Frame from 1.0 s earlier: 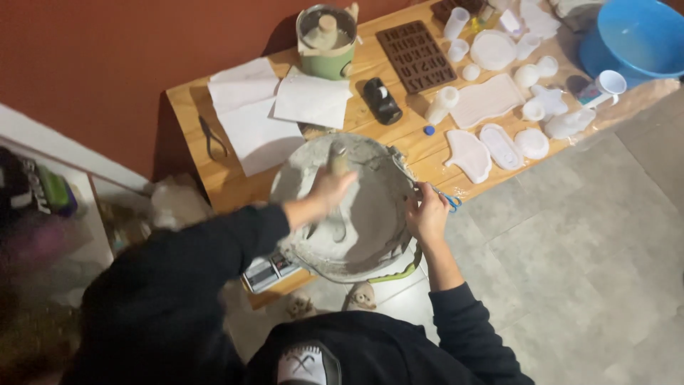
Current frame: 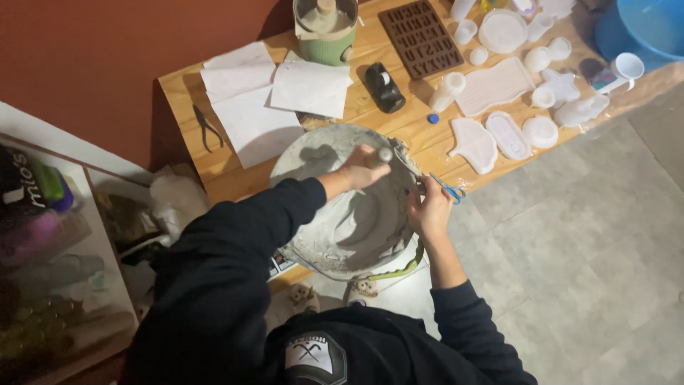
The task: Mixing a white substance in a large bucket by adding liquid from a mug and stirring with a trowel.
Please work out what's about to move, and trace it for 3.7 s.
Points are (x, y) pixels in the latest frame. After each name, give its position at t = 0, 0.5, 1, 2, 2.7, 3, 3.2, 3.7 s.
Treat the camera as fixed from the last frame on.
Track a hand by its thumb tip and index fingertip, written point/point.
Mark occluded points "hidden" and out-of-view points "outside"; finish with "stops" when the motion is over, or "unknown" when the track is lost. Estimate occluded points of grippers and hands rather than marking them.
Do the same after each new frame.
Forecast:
wooden-handled trowel: (369, 176) (360, 177) (341, 199) (388, 187) (382, 221) (343, 236) (284, 282) (324, 194)
large plaster-coated bucket: (344, 201) (343, 201) (344, 202) (326, 215) (324, 210) (337, 212) (332, 209) (329, 213)
left hand: (387, 169)/(380, 170) (380, 164)/(374, 170) (359, 187)/(353, 192) (264, 196)/(256, 176) (260, 199)/(266, 184) (264, 200)/(270, 186) stops
right hand: (413, 192)/(419, 179) (412, 195)/(417, 181) (412, 193)/(418, 179) (372, 177)/(378, 177) (415, 200)/(404, 210) (392, 247)/(386, 256) (277, 327)/(303, 322) (315, 201)/(319, 196)

